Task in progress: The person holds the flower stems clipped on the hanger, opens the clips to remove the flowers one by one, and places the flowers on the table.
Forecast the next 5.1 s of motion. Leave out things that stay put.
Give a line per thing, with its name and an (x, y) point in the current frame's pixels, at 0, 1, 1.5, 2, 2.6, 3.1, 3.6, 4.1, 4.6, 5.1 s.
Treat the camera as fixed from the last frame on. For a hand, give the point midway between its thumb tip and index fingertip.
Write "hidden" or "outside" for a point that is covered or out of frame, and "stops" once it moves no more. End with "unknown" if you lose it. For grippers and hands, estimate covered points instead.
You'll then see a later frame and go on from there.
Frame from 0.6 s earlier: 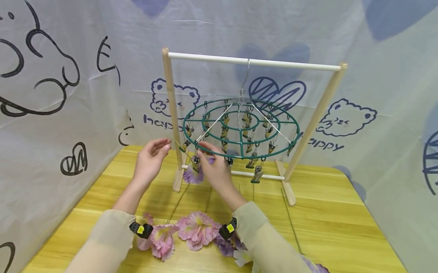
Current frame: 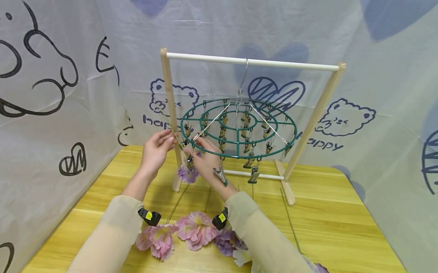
purple artificial flower with stem: (188, 171) (185, 179) (183, 182) (183, 185) (182, 186) (178, 188) (170, 188) (155, 191) (141, 198) (129, 207)
left hand: (173, 134) (175, 140) (174, 143) (174, 146) (174, 146) (171, 145) (166, 143) (160, 145) (156, 153) (155, 168)
right hand: (188, 143) (184, 146) (184, 151) (185, 153) (187, 153) (187, 152) (188, 152) stops

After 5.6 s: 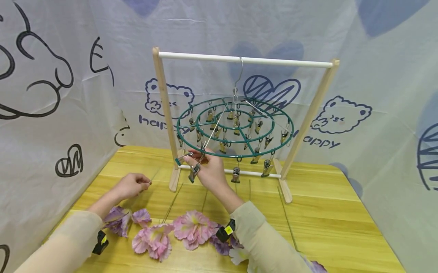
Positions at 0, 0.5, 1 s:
left hand: (152, 182) (150, 188) (151, 191)

